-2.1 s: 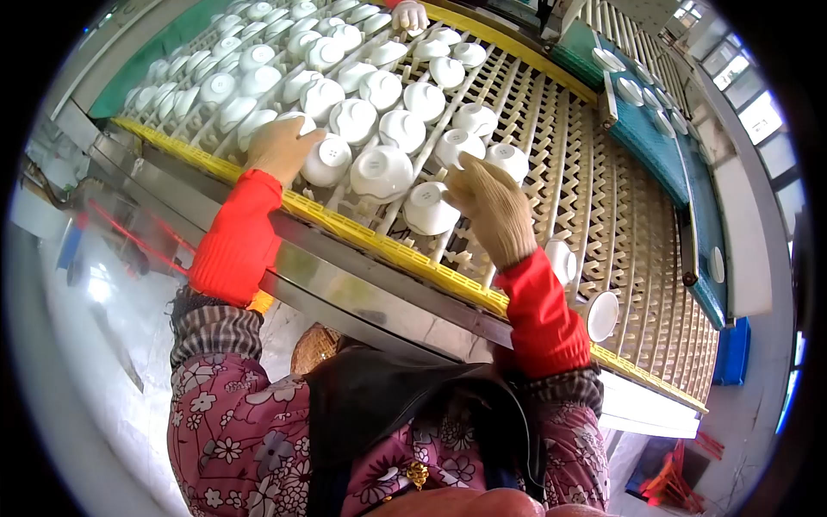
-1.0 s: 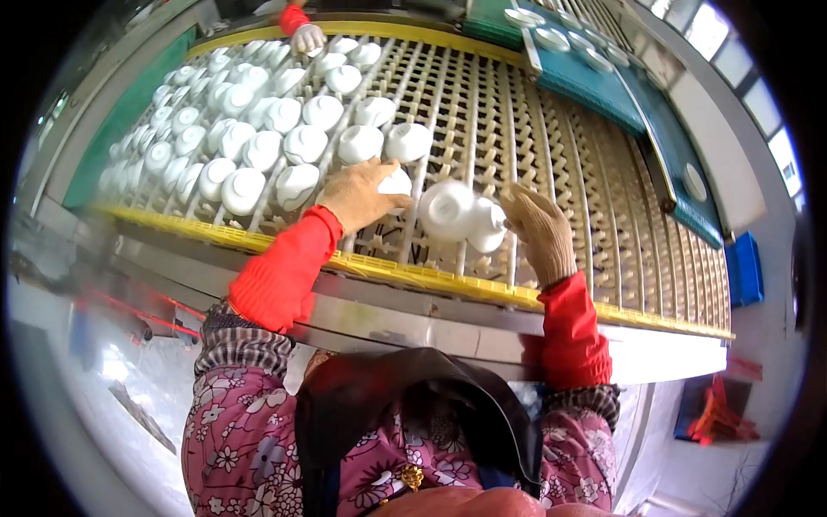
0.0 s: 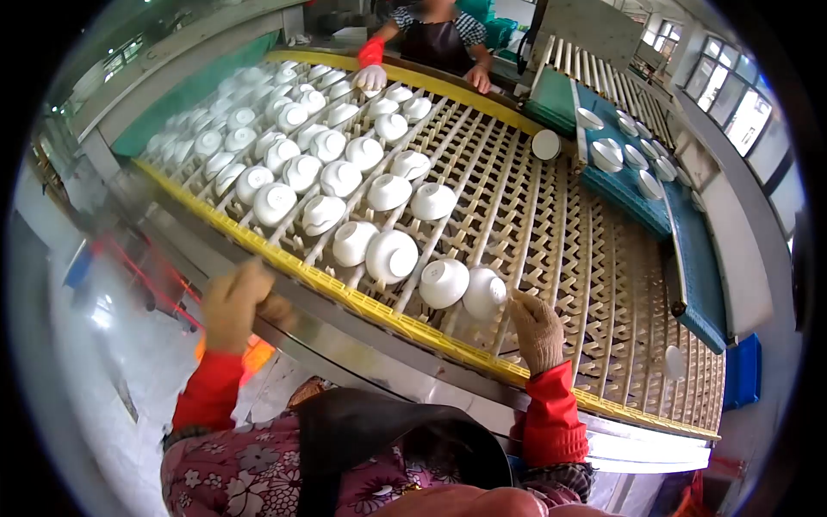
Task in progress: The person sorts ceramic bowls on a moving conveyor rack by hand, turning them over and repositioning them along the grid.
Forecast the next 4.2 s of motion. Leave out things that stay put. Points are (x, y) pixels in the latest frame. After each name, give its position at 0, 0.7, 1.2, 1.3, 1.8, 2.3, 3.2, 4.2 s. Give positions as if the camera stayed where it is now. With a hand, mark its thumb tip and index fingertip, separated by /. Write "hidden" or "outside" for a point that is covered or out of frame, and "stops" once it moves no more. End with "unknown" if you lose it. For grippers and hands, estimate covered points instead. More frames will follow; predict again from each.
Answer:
white ceramic bowl: hidden hidden hidden hidden hidden (629, 388) (588, 372) (505, 229)
left hand: (256, 274)/(261, 288) (278, 424)/(280, 426) (284, 424)/(285, 424) (285, 424)/(286, 424) (288, 426)/(287, 425) (230, 364)/(221, 352) (562, 394)/(589, 366) (497, 236)/(489, 208)
right hand: (513, 306)/(514, 296) (502, 320)/(500, 309) (514, 325)/(513, 315) (517, 326)/(516, 316) (525, 332)/(522, 321) (577, 320)/(586, 303) (586, 353)/(582, 353) (587, 350)/(576, 345)

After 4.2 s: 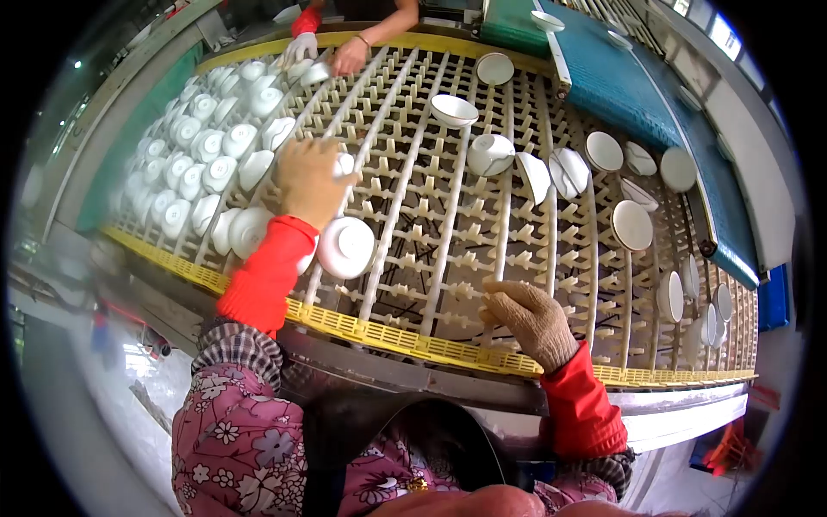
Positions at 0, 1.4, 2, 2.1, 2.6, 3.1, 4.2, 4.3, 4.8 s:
white ceramic bowl: (339, 165) (383, 159) (373, 176) stops
white ceramic bowl: (532, 177) (532, 177) (575, 178) (582, 178) (546, 134) (554, 130) (432, 192) stops
left hand: (353, 174)/(336, 147) (389, 194)/(397, 176) (582, 207)/(585, 173) (579, 204)/(576, 174) (543, 149)/(529, 117) (566, 150)/(536, 113) (447, 174)/(429, 138) (442, 155)/(419, 125) (399, 139)/(396, 129)
right hand: (498, 300)/(490, 292) (523, 319)/(515, 305) (541, 348)/(532, 320) (550, 345)/(541, 318) (572, 327)/(567, 306) (581, 332)/(572, 309) (627, 292)/(617, 285) (625, 288)/(615, 283) (627, 282)/(616, 281)

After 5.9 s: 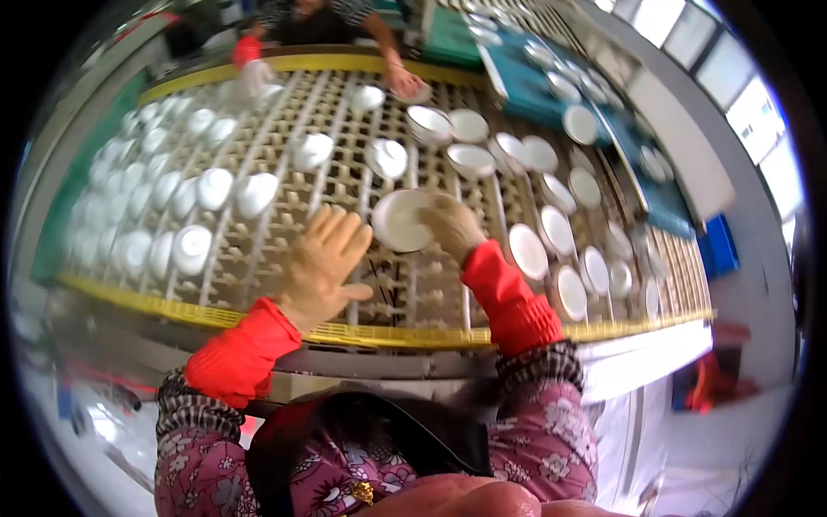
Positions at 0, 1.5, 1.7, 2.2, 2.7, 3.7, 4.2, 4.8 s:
brown-rimmed white bowl: (404, 220) (267, 236) (287, 245) (256, 260) (225, 276) hidden hidden hidden
brown-rimmed white bowl: (526, 251) (526, 251) (526, 251) (459, 303) (387, 288) (232, 251) hidden hidden
white ceramic bowl: (556, 230) hidden (457, 225) (293, 204) stops
white ceramic bowl: hidden hidden hidden hidden (446, 251) (357, 171) stops
white ceramic bowl: (470, 160) (470, 160) (470, 160) (470, 160) (470, 160) (461, 166) (437, 198) (347, 251)
left hand: (367, 289)/(365, 231) (269, 216)/(249, 210) (287, 243)/(264, 228) (247, 237)/(238, 245) (345, 264)/(318, 261) (232, 257)/(209, 245) (257, 259)/(239, 246) (335, 217)/(297, 195)
right hand: (421, 222)/(421, 217) (504, 244)/(518, 245) (449, 213)/(446, 198) (423, 310)/(409, 270) (439, 271)/(445, 260) (460, 190)/(470, 183) (431, 191)/(428, 181) (519, 188)/(528, 165)

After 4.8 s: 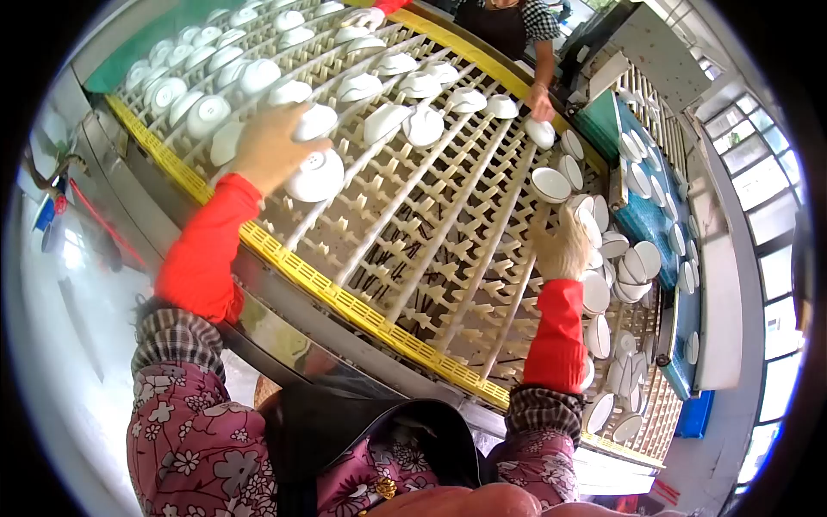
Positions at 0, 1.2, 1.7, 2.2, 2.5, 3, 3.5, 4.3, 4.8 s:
white ceramic bowl: (314, 174) (299, 197) (299, 197) (299, 197) (299, 197) (299, 197) hidden hidden hidden
white ceramic bowl: (550, 185) (446, 149) (408, 160) stops
white ceramic bowl: hidden hidden (572, 390) (532, 385) (541, 345) (528, 307) (343, 279) (623, 407) (623, 407)
white ceramic bowl: hidden (593, 290) (593, 290) (593, 290) (593, 290) (581, 283) (524, 249) (436, 192) (436, 192)
brown-rimmed white bowl: hidden (576, 329) (576, 329) (576, 329) (576, 329) (576, 329) (576, 329) (576, 329) (541, 360)
white ceramic bowl: hidden (603, 332) (603, 332) (603, 332) (603, 332) (603, 332) (603, 332) (585, 318) (508, 252)
left hand: (327, 142)/(309, 106) (354, 193)/(342, 168) (405, 225)/(409, 181) (474, 388)/(531, 360) (460, 374)/(498, 349) (488, 318)/(477, 298) (368, 199)/(346, 171) (486, 353)/(508, 313) (528, 373)/(525, 367)
right hand: (533, 228)/(556, 213) (460, 190)/(465, 181) (600, 363)/(615, 362) (536, 368)/(539, 353) (593, 302)/(607, 289) (585, 296)/(585, 294) (551, 243)/(551, 228) (580, 303)/(585, 300) (580, 310)/(585, 298)

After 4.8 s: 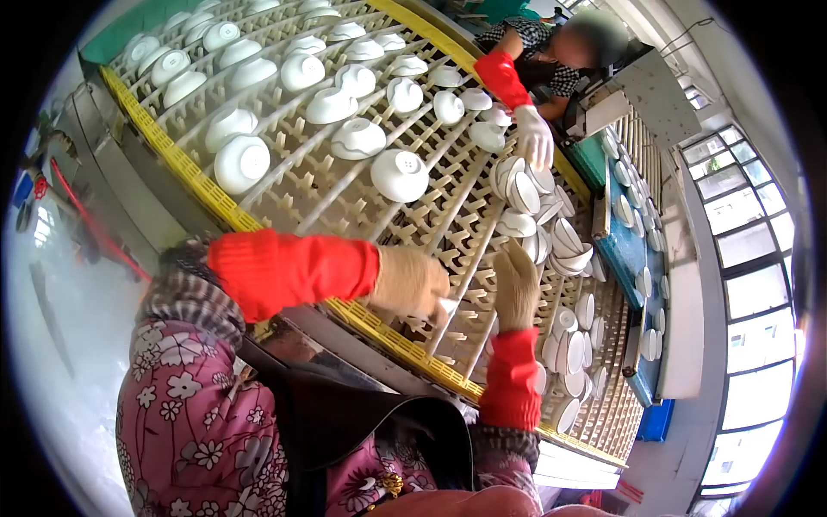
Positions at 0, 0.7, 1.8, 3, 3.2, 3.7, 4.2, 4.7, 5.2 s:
brown-rimmed white bowl: (446, 308) (297, 190) (526, 329) (526, 329) (526, 329) (526, 329) (526, 329) (526, 329) hidden
brown-rimmed white bowl: hidden hidden (579, 352) (521, 359) (485, 370) (495, 371) (512, 316) (527, 245) (484, 210)
white ceramic bowl: hidden hidden hidden hidden hidden (505, 369) (451, 251) (416, 244) (416, 244)
left hand: (426, 317)/(424, 311) (307, 154)/(284, 139) (452, 307)/(471, 270) (450, 172)/(432, 150) (488, 265)/(478, 224) (492, 385)/(498, 372) (489, 336)/(511, 300) (491, 284)/(486, 263) (488, 326)/(508, 296)
right hand: (495, 261)/(503, 250) (529, 348)/(545, 327) (550, 354)/(563, 356) (557, 347)/(553, 331) (539, 342)/(539, 324) (528, 369)/(527, 345) (551, 319)/(556, 288) (551, 251)/(556, 229) (569, 320)/(587, 305)

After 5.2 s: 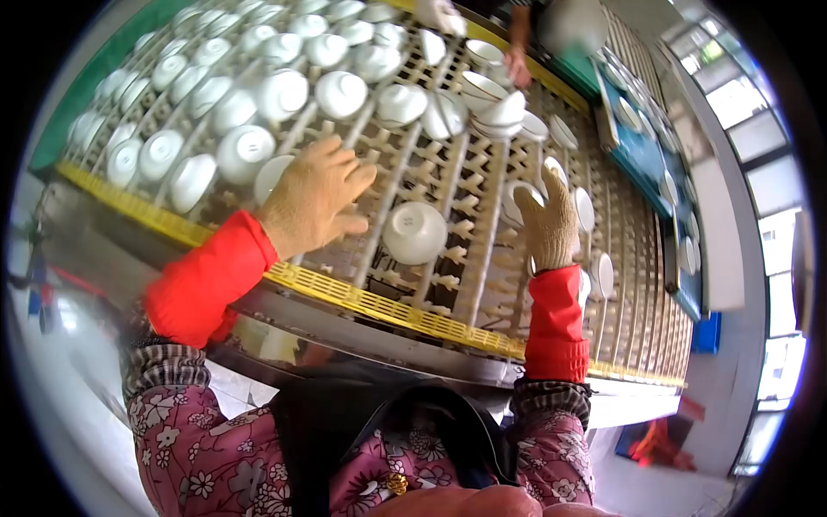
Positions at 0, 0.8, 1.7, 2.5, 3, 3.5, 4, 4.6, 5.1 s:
white ceramic bowl: (519, 203) (502, 194) hidden hidden hidden hidden hidden hidden hidden
white ceramic bowl: hidden (519, 120) (522, 119) (380, 159) (378, 174) (378, 174) (378, 174) hidden hidden
white ceramic bowl: hidden (591, 299) (571, 276) (571, 279) (562, 276) (482, 215) stops
brown-rimmed white bowl: hidden hidden (588, 354) (588, 354) (588, 354) (588, 354) (596, 353) (610, 327) (612, 322)
left hand: (359, 218)/(366, 170) (450, 279)/(461, 241) (528, 164)/(522, 132) (388, 141)/(386, 114) (355, 176)/(334, 143) (344, 146)/(322, 112) (556, 218)/(544, 193) (462, 145)/(420, 123) (460, 80)/(447, 65)
right hand: (516, 193)/(542, 170) (503, 201)/(513, 173) (537, 285)/(543, 292) (551, 293)/(557, 301) (574, 265)/(569, 260) (567, 273)/(564, 257) (542, 362)/(559, 308) (578, 318)/(569, 308) (579, 325)/(570, 315)

